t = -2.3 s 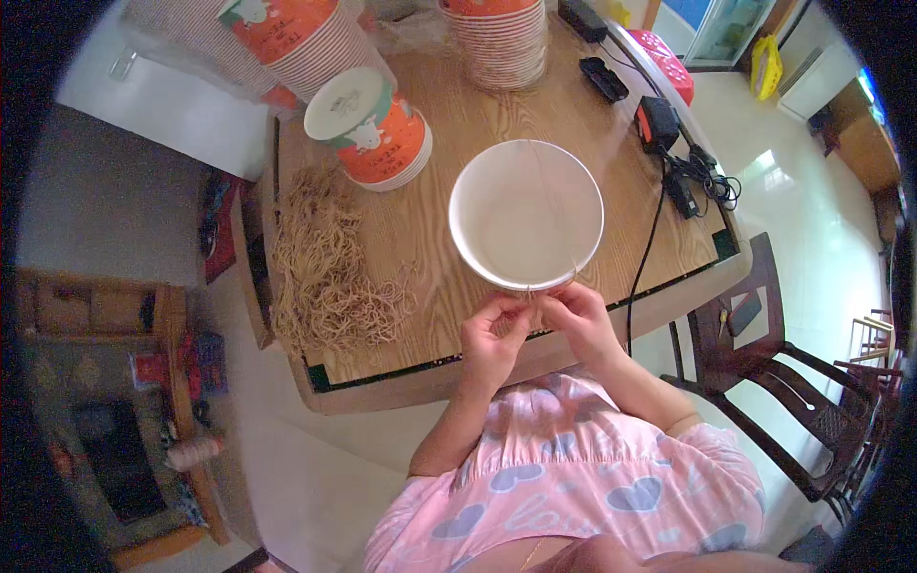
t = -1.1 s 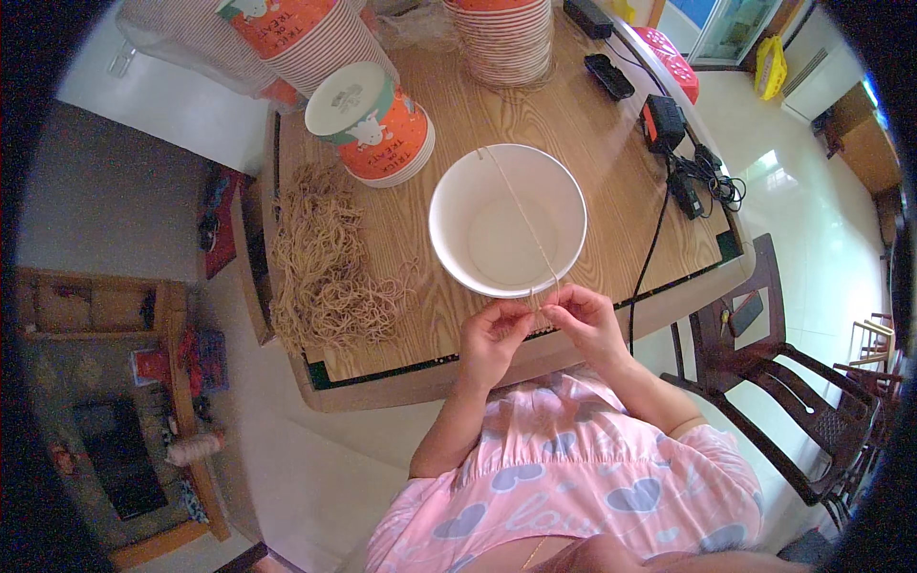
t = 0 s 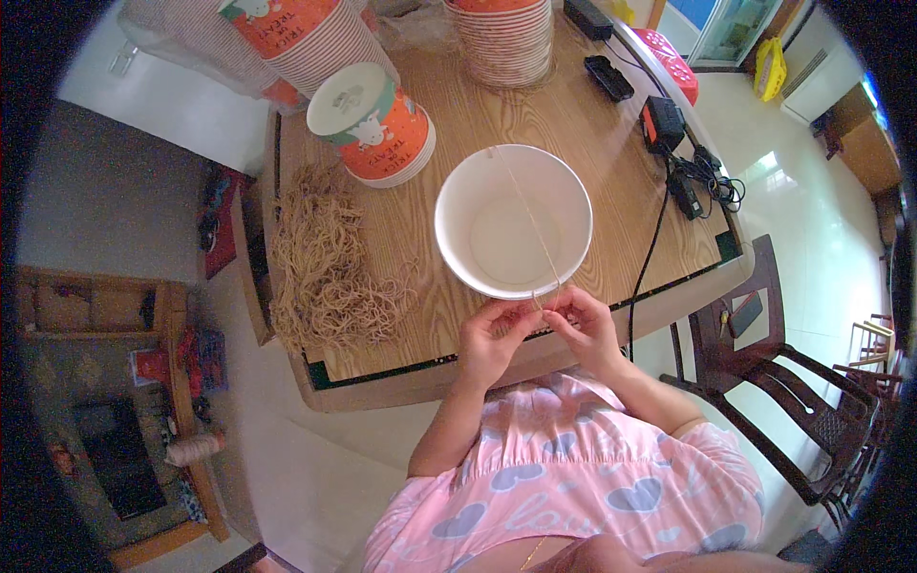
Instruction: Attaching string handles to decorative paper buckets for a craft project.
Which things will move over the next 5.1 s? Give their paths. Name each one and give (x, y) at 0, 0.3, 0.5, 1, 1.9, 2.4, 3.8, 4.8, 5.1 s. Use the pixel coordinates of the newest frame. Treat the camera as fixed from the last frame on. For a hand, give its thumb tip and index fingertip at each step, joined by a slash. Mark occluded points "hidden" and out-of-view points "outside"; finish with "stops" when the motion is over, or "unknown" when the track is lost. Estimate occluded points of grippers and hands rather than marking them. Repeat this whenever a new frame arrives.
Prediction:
orange Halloween paper bucket: (513, 222) (534, 223) (538, 224) (530, 223) (531, 222) (522, 225) (538, 224) (534, 219) (533, 217)
piece of tan twine: (549, 259) (554, 263) (563, 262) (561, 261) (559, 261) (554, 261) (559, 262) (575, 259) (577, 260)
left hand: (533, 315)/(531, 307) (524, 307)/(521, 302) (521, 309)/(520, 304) (527, 310)/(533, 306) (529, 319)/(526, 309) (532, 314)/(533, 301) (526, 321)/(526, 316) (504, 292)/(500, 294) (496, 292)/(499, 280)
right hand: (547, 316)/(549, 315) (550, 313)/(549, 310) (549, 317)/(546, 312) (544, 326)/(542, 324) (544, 321)/(542, 318) (545, 323)/(548, 327) (551, 326)/(548, 328) (567, 317)/(579, 322) (565, 302)/(579, 309)

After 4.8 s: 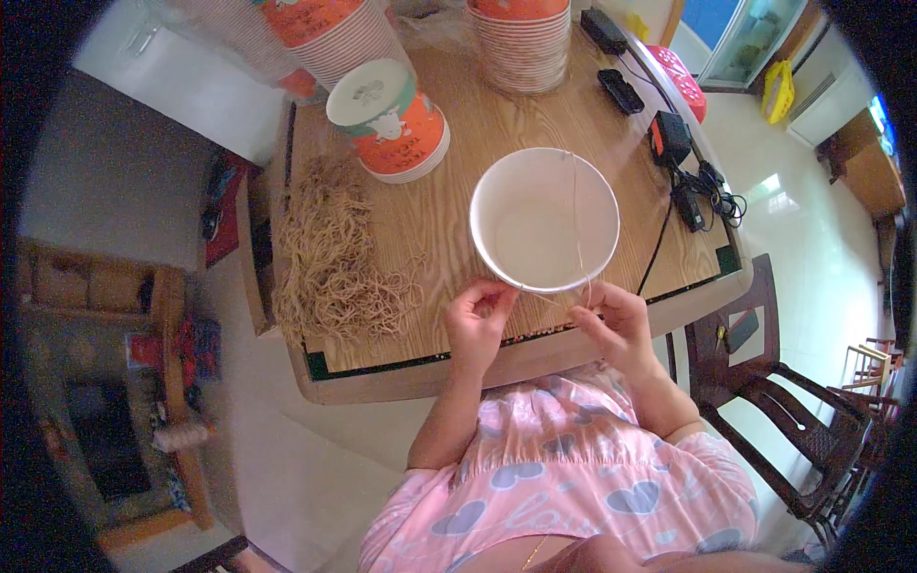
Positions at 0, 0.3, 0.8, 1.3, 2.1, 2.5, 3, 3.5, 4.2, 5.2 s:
orange Halloween paper bucket: (545, 221) (545, 217) (517, 217) (511, 223) (509, 219) (508, 220) (512, 224) (538, 246) outside outside
piece of tan twine: (582, 262) (584, 262) (586, 243) (569, 242) (554, 254) (558, 253) (585, 240) hidden hidden hidden
left hand: (510, 292)/(507, 293) (504, 289)/(509, 276) (522, 274)/(526, 261) (529, 278)/(527, 271) (528, 288)/(526, 276) (530, 295)/(531, 282) (536, 307)/(539, 296) (532, 330)/(543, 322) (575, 241)/(576, 231) (577, 255)/(576, 245)
right hand: (572, 317)/(584, 322) (571, 302)/(584, 310) (597, 281)/(596, 282) (564, 277)/(565, 275) (555, 299)/(564, 299) (549, 296)/(554, 294) (609, 248)/(603, 252) (577, 216)/(564, 204) unknown

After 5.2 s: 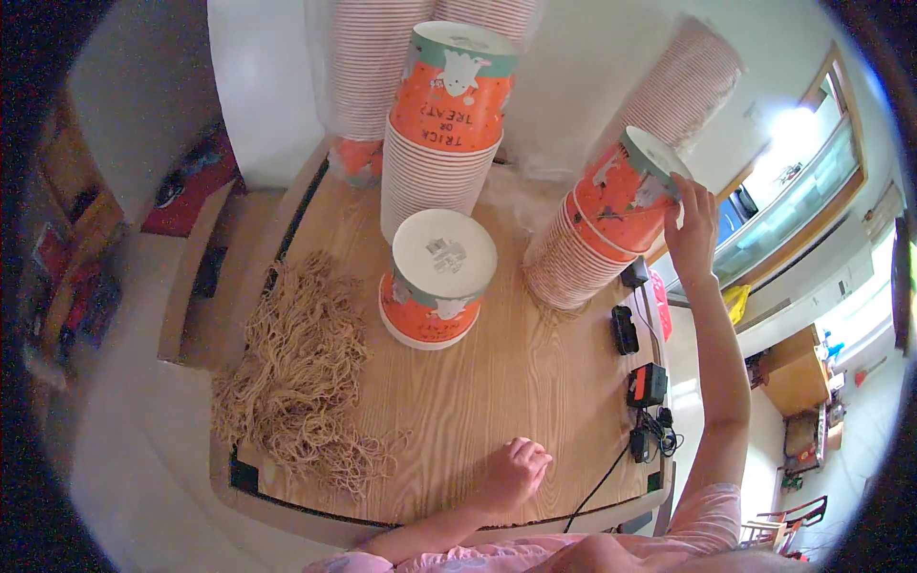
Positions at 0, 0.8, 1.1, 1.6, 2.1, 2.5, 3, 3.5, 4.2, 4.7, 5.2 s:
orange Halloween paper bucket: (630, 193) (618, 199) (620, 209) stops
orange Halloween paper bucket: (437, 276) (437, 276) (437, 276) (443, 274) (449, 273) (454, 270) (462, 258) (475, 393) (488, 477) (495, 481) (497, 478)
left hand: (544, 468)/(546, 461) (545, 462)/(547, 457) (424, 349)/(423, 336) (381, 288)/(376, 284) (383, 286)/(378, 289) (384, 282)/(378, 288) (384, 274)/(378, 280) (395, 354)/(396, 341) (403, 477)/(393, 461) (359, 468)/(355, 464) (364, 387)/(364, 379)
right hand: (677, 207)/(677, 175) (641, 263)/(668, 192) (550, 300)/(547, 290) (487, 303)/(482, 303) (492, 301)/(490, 305) (498, 297)/(495, 307) (500, 291)/(497, 296) (534, 343)/(536, 334) (566, 485)/(565, 485) (576, 486)/(579, 479) (539, 471)/(550, 458)

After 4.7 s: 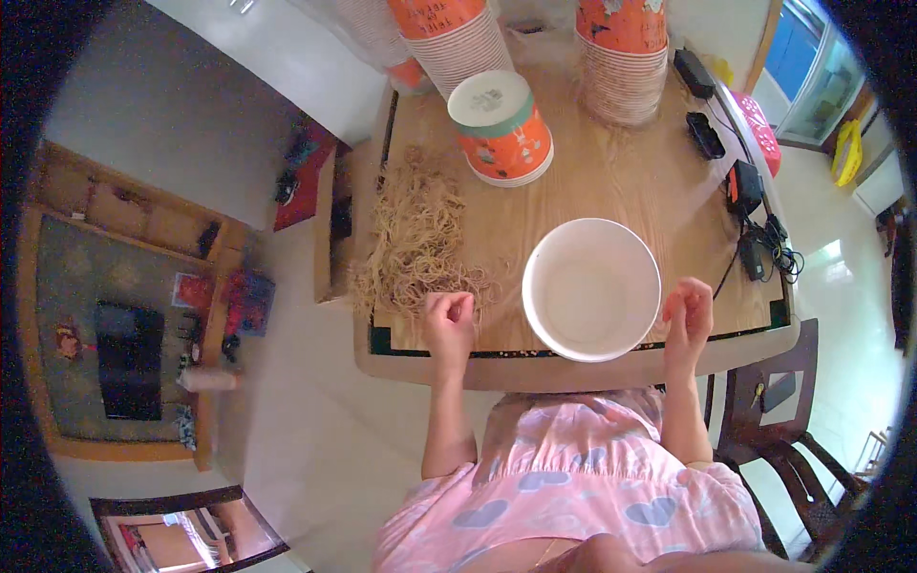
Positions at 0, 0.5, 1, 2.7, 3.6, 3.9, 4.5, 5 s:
orange Halloween paper bucket: (590, 289) (594, 289) (594, 292) (584, 310) (609, 296) stops
piece of tan twine: hidden hidden (439, 176) (512, 261) (503, 297) (485, 296) (493, 286) (576, 324)
left hand: (469, 298)/(465, 295) (468, 230)/(468, 225) (437, 147)/(434, 145) (541, 239)/(540, 235) (507, 286)/(503, 286) (474, 287)/(472, 286) (480, 285)/(476, 286) (580, 335)/(568, 314)
right hand: (676, 293)/(678, 285) (644, 287)/(652, 270) (638, 289)/(643, 276) (637, 301)/(642, 296) (670, 303)/(672, 273) (675, 295)/(679, 273) (681, 269)/(681, 257) (590, 362)/(588, 330)

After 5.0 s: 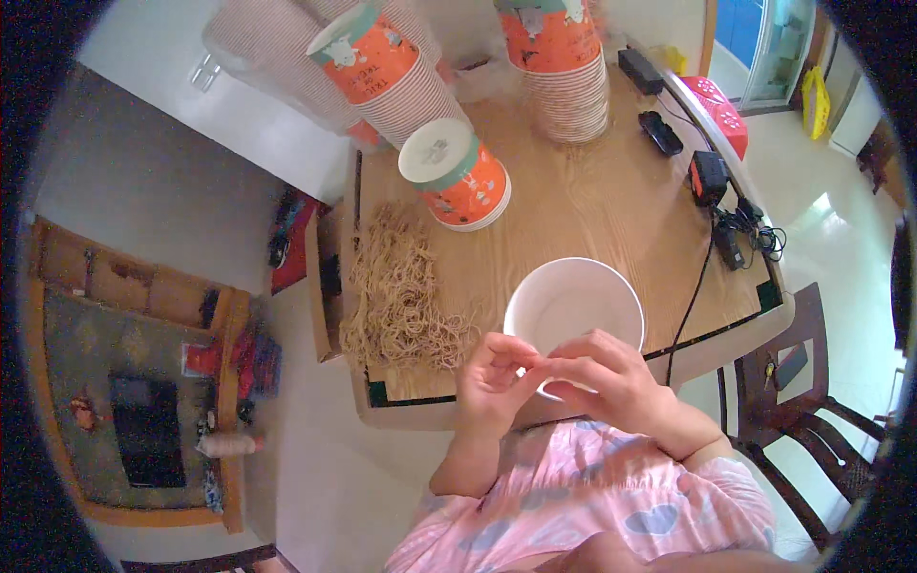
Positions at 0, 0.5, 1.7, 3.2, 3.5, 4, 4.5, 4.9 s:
orange Halloween paper bucket: (575, 321) (575, 321) (538, 333) (521, 343) (492, 351) (506, 291) (507, 299) (509, 289)
piece of tan twine: (536, 361) (584, 341) (578, 304) (578, 340) (480, 351) (563, 340) (546, 369) (550, 340)
left hand: (544, 370)/(528, 353) (586, 350)/(579, 315) (587, 304)/(585, 303) (587, 344)/(570, 337) (557, 360)/(557, 355) (552, 347)/(555, 333) (546, 409)/(541, 406) (539, 350)/(561, 343)
right hand: (556, 394)/(544, 366) (595, 344)/(601, 334) (615, 305)/(608, 295) (588, 334)/(591, 329) (566, 353)/(570, 349) (577, 365)/(581, 360) (573, 357)/(574, 358) (578, 351)/(579, 354)

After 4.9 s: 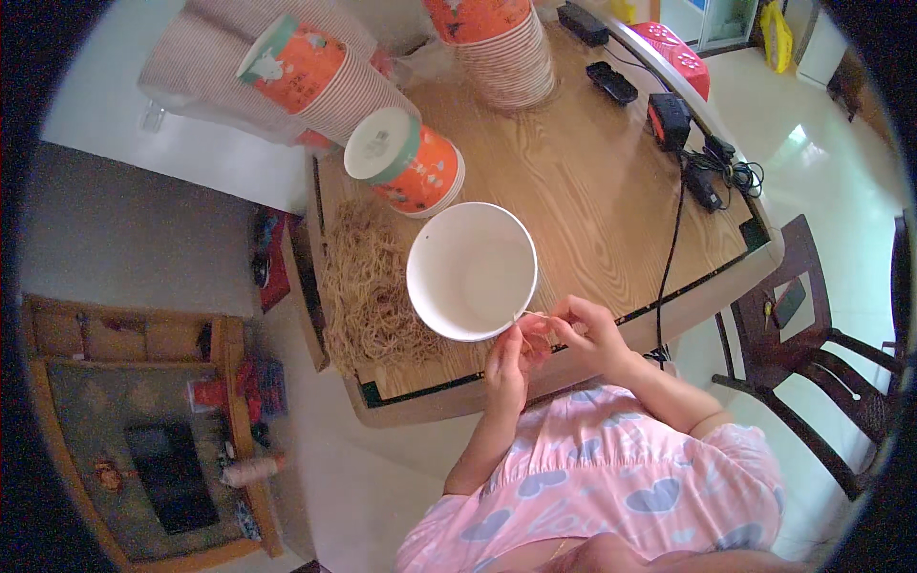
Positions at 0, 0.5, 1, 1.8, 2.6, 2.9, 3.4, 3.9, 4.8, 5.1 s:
piece of tan twine: (523, 315) (513, 329) (513, 329) (518, 324) (516, 324) (517, 323) (516, 323) (513, 323) (511, 331) (504, 332)
left hand: (512, 328)/(535, 316) (520, 325)/(526, 324) (523, 344)/(512, 341) (525, 340)/(520, 332) (516, 330)/(514, 326) (519, 331)/(517, 326) (514, 330)/(511, 324) (511, 328)/(515, 325) (516, 340)/(517, 330) (493, 345)/(502, 349)
right hand: (554, 322)/(556, 324) (544, 331)/(546, 327) (534, 337)/(539, 331) (539, 330)/(538, 324) (536, 327)/(535, 322) (536, 329)/(532, 320) (536, 323)/(534, 323) (529, 332)/(522, 321) (533, 330)/(534, 326) (530, 336)/(532, 332)

